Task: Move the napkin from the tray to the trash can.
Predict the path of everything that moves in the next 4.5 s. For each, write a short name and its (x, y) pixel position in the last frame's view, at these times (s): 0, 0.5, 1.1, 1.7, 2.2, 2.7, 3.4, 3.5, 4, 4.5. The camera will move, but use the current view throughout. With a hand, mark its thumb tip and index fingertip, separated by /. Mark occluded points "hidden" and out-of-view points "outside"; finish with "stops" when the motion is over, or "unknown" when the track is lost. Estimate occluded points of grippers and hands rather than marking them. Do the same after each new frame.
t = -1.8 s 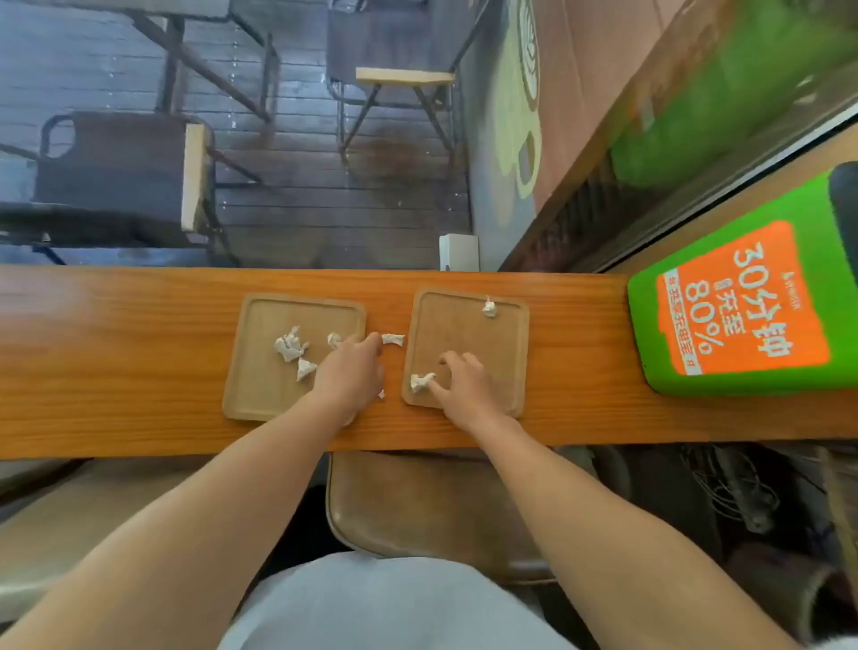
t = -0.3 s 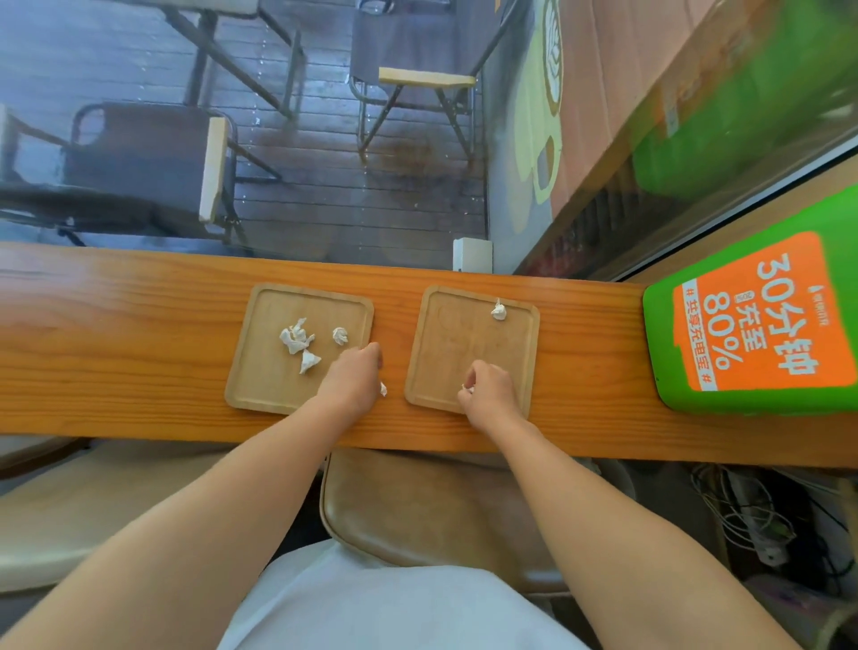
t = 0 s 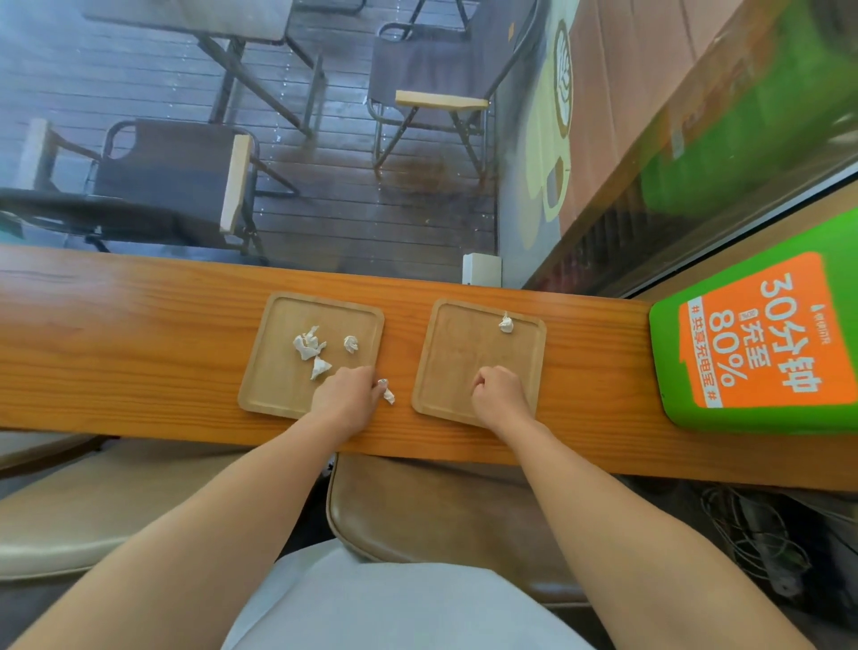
small white napkin ball: (505, 323) (505, 323) (498, 317) (482, 349) hidden hidden hidden hidden hidden hidden
left hand: (383, 378)/(370, 389) (393, 387)/(381, 375) (400, 389)/(380, 374) (392, 379)/(384, 390) (356, 405)/(356, 400) (301, 386)/(300, 397) (325, 358)/(311, 345) (325, 360)/(310, 336) (320, 369)/(310, 353) (305, 399)/(303, 398)
right hand: (488, 385)/(473, 395) (507, 342)/(515, 321) (492, 329)/(500, 315) (488, 349)/(486, 349) (451, 356)/(449, 364) (389, 363)/(391, 377) (340, 342)/(357, 336) (337, 340)/(351, 329) (347, 354)/(356, 348) (344, 380)/(353, 375)

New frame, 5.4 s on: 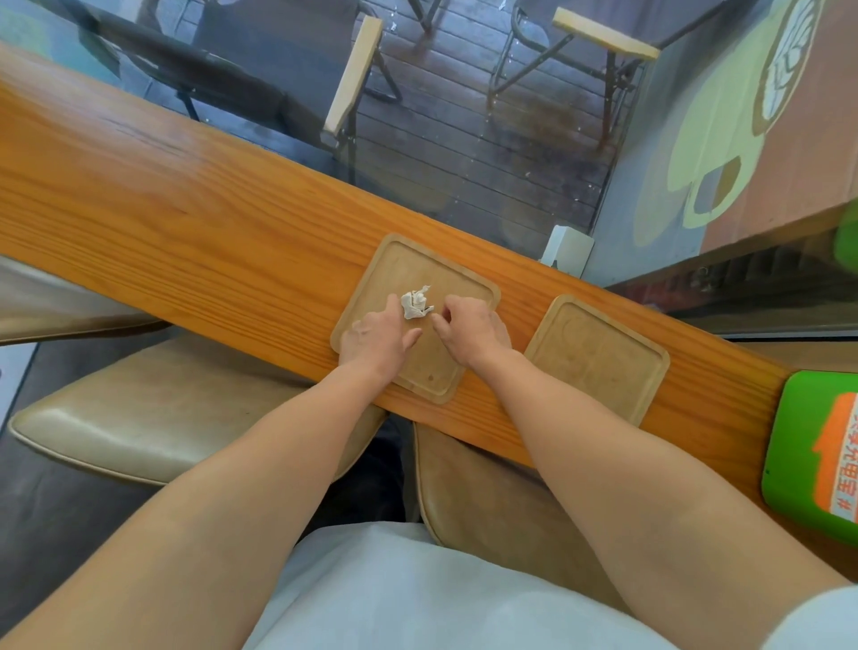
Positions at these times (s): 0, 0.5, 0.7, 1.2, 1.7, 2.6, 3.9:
large crumpled white napkin: (416, 303) (415, 304) (418, 307) (410, 334) hidden hidden hidden
left hand: (417, 323)/(395, 319) (415, 309)/(403, 299) (410, 309)/(395, 314) (409, 330)/(405, 337) (476, 383)/(452, 404) outside outside/(664, 647)
right hand: (436, 310)/(448, 323) (422, 297)/(418, 296) (429, 295)/(431, 299) (470, 328)/(473, 328) (517, 394)/(520, 420) outside outside

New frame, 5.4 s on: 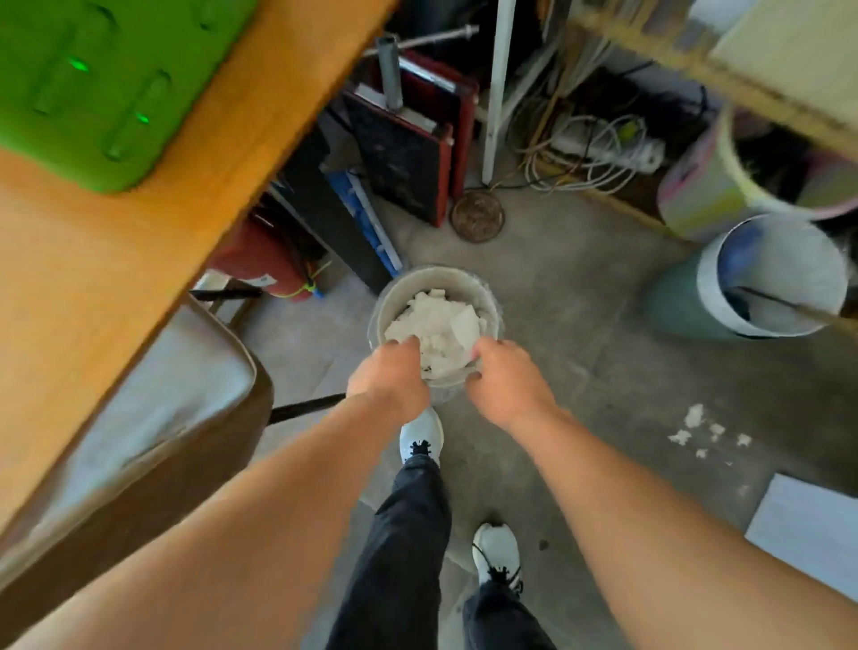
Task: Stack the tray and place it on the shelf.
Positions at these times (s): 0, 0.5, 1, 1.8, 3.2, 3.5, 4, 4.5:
left hand: (408, 380)/(410, 358) outside unknown
right hand: (475, 369)/(476, 356) outside unknown

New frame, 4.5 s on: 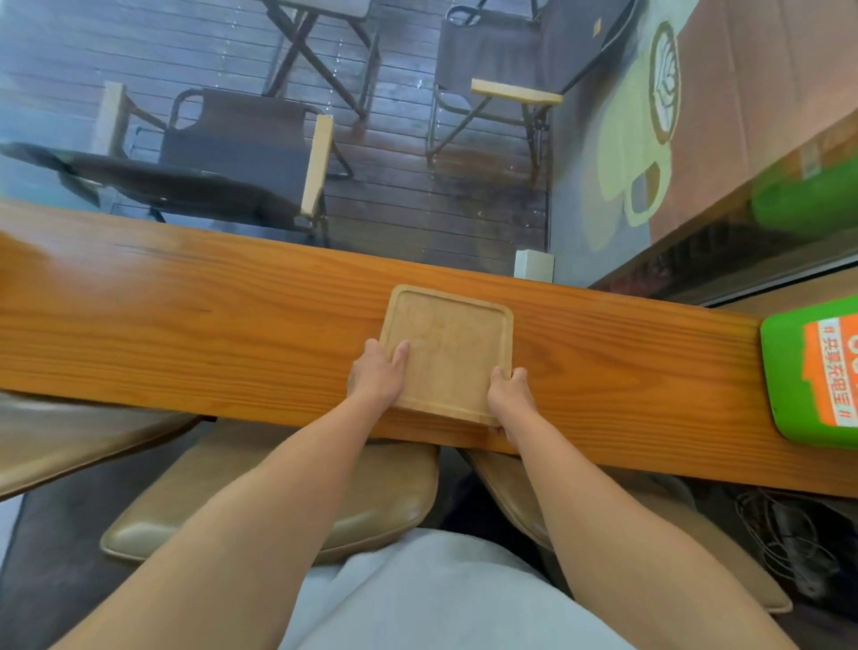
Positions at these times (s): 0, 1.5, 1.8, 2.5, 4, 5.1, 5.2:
square wooden tray: (446, 354) (445, 351) (444, 354) (449, 350) outside outside outside
square wooden tray: (444, 362) (445, 355) (444, 358) (448, 354) outside outside outside
left hand: (402, 341)/(382, 356) (401, 336)/(383, 348) (389, 331)/(389, 351) (400, 331)/(394, 343) outside outside outside
right hand: (502, 366)/(512, 370) (493, 376)/(496, 379) (497, 378)/(499, 382) (504, 357)/(514, 368) outside outside outside

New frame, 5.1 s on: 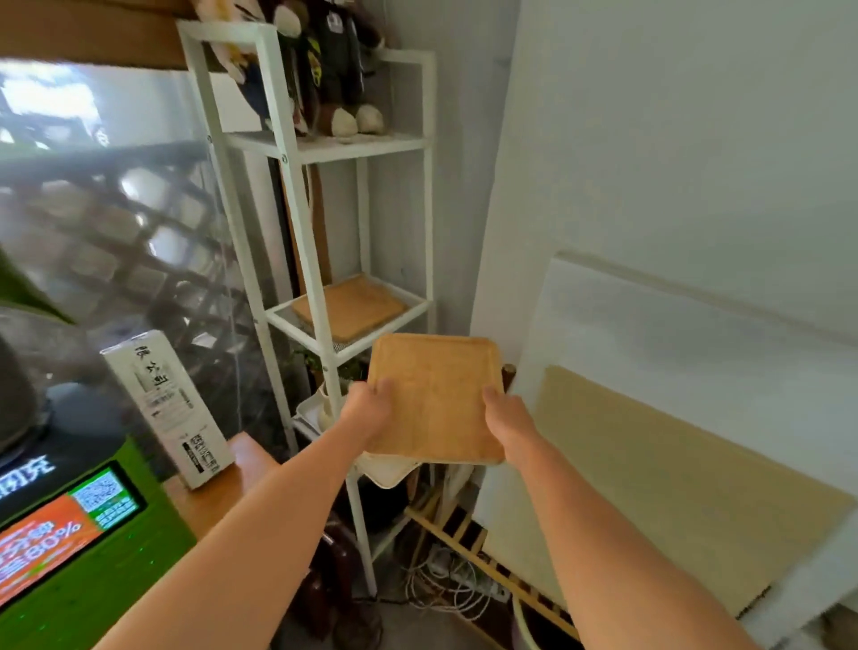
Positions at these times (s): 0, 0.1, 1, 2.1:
square wooden tray: (434, 397) (429, 373) (384, 288) (351, 300)
square wooden tray: (434, 399) (429, 375) (385, 291) (354, 304)
left hand: (384, 373)/(365, 389) (380, 352)/(360, 372) (341, 281)/(345, 291) (314, 303)/(317, 314)
right hand: (488, 382)/(492, 402) (478, 353)/(484, 373) (412, 270)/(425, 283) (371, 284)/(372, 294)

